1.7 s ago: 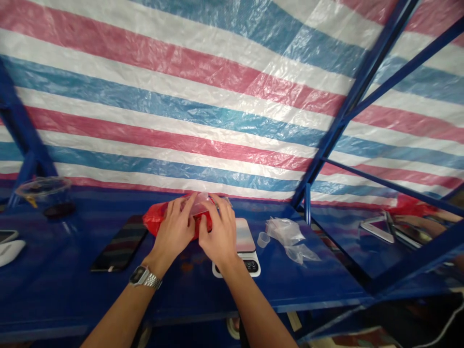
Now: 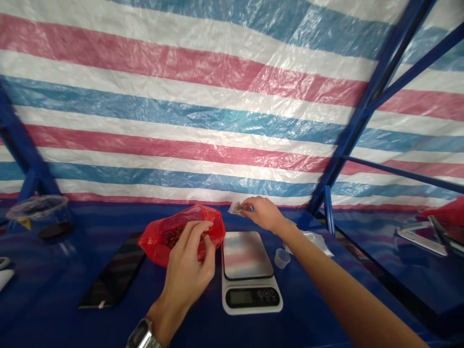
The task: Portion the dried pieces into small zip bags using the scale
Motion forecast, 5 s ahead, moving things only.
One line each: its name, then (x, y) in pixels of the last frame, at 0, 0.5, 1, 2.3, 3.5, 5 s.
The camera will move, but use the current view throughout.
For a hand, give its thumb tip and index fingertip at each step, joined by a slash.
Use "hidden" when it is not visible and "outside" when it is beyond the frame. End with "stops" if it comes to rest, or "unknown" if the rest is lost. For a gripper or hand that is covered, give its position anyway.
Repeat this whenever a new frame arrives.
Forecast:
small clear zip bag: (239, 209) (248, 261) (246, 261) (201, 221) (190, 226) (207, 220)
left hand: (207, 237)/(213, 225) (246, 243)/(239, 255) (243, 242)/(235, 255) (200, 236)/(194, 210) (195, 234)/(195, 208) (202, 229)/(197, 203)
right hand: (243, 214)/(240, 211) (257, 261)/(249, 246) (241, 252)/(239, 264) (202, 222)/(205, 213) (204, 220)/(194, 213) (223, 218)/(224, 207)

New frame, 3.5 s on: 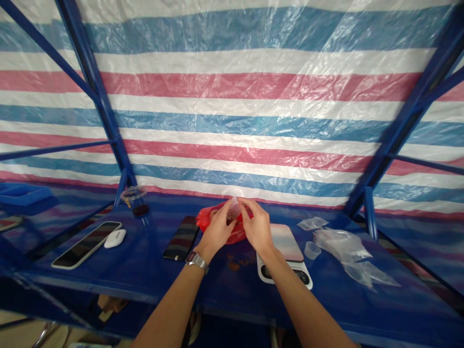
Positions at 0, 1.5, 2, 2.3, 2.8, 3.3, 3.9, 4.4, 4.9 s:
small clear zip bag: (233, 210) (247, 206) (264, 217) (301, 208) (304, 218) (247, 208) (239, 213) (241, 207) (302, 213)
left hand: (234, 219)/(234, 198) (241, 214)/(237, 194) (265, 225)/(259, 200) (247, 212)/(245, 197) (243, 213)/(246, 201) unknown
right hand: (244, 206)/(236, 201) (258, 207)/(258, 199) (271, 220)/(266, 213) (305, 210)/(300, 204) (306, 214)/(300, 214) (257, 204)/(247, 203) (238, 206)/(235, 213) (242, 204)/(238, 207) (308, 211)/(297, 209)

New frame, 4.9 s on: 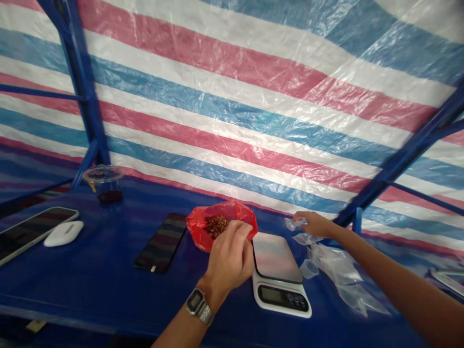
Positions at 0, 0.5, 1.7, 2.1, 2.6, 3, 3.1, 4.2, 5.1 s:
small clear zip bag: (362, 300) (362, 300) (362, 300) (362, 300) (363, 293) (354, 295) (358, 287) (247, 223) (203, 222)
small clear measuring cup: (309, 268) (309, 268) (309, 268) (309, 268) (309, 268) (309, 268) (309, 268) (309, 268) (237, 224)
left hand: (242, 237)/(253, 227) (255, 240)/(268, 230) (244, 229)/(246, 225) (240, 216)/(245, 212) (248, 231)/(259, 221) (272, 229)/(283, 220) (277, 230)/(286, 220) (254, 201)/(253, 210) (215, 219)/(210, 216)
right hand: (305, 224)/(293, 220) (297, 219)/(287, 219) (252, 209)/(245, 203) (325, 227)/(317, 219) (397, 303)/(370, 275) (375, 304)/(360, 288) (381, 293)/(369, 279) (312, 249)/(312, 243) (241, 225)/(232, 221)

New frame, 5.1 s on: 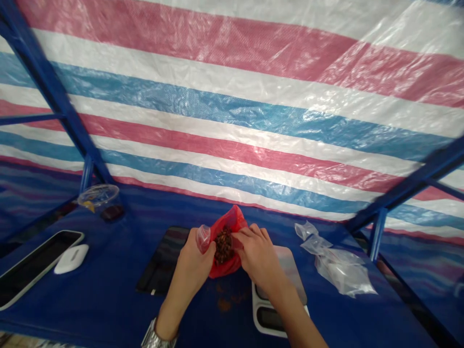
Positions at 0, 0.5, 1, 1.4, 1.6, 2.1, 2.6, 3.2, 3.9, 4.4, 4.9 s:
small clear zip bag: (203, 237) (193, 232) (201, 232) (197, 230) (191, 229) (222, 241) (258, 296) (267, 303) (260, 319) (258, 276) (271, 262)
left hand: (211, 240)/(208, 233) (209, 231)/(204, 223) (222, 231)/(215, 224) (222, 231)/(214, 226) (209, 225)/(202, 223) (236, 244)/(223, 224) (271, 305)/(269, 293) (284, 323)/(276, 309) outside/(277, 326) (284, 287)/(270, 278) (281, 265)/(276, 254)
right hand: (240, 243)/(232, 237) (250, 248)/(244, 247) (238, 244)/(227, 236) (230, 246)/(220, 239) (231, 242)/(223, 233) (274, 254)/(265, 234) (303, 318)/(288, 257) (303, 309)/(294, 256) (303, 304)/(285, 246) (304, 287)/(309, 244) (306, 295)/(303, 254)

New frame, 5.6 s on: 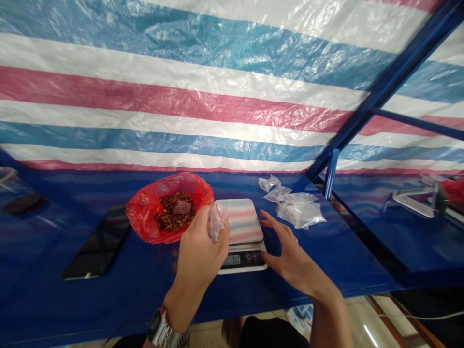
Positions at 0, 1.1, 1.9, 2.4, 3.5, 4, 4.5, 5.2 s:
small clear zip bag: (217, 220) (186, 222) (197, 225) (203, 228) (213, 232) (201, 225) (207, 231) (209, 233)
left hand: (222, 223)/(220, 214) (193, 224)/(194, 210) (199, 229)/(203, 221) (206, 232)/(208, 224) (217, 232)/(221, 229) (208, 226)/(212, 223) (212, 232)/(216, 229) (216, 234)/(219, 237)
right hand: (266, 253)/(261, 212) (265, 253)/(258, 213) (255, 255)/(250, 210) (252, 257)/(251, 210) (256, 254)/(259, 211) (268, 248)/(273, 211) (268, 254)/(268, 214) (268, 256)/(262, 216)

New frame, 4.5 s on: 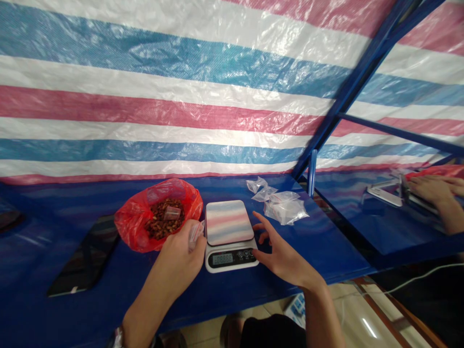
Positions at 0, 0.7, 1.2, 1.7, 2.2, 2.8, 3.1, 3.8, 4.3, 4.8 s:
small clear zip bag: (196, 234) (199, 236) (189, 230) (103, 225) (130, 228) (121, 229) (116, 228) (175, 222) (205, 220) (193, 222)
small clear measuring cup: (173, 213) (173, 213) (173, 213) (172, 216) (183, 217) (180, 219) (174, 212) (190, 217) (218, 210) (205, 214)
left hand: (201, 234)/(205, 231) (205, 236)/(208, 239) (198, 231)/(199, 219) (127, 217)/(102, 213) (139, 236)/(126, 222) (142, 227)/(127, 218) (138, 219)/(128, 214) (171, 222)/(176, 208) (214, 221)/(210, 203) (209, 222)/(209, 208)
right hand: (255, 251)/(255, 213) (256, 254)/(249, 216) (260, 230)/(264, 203) (179, 221)/(170, 216) (184, 219)/(170, 217) (171, 221)/(162, 215) (172, 215)/(164, 208) (184, 223)/(179, 212) (220, 215)/(210, 206) (212, 220)/(190, 214)

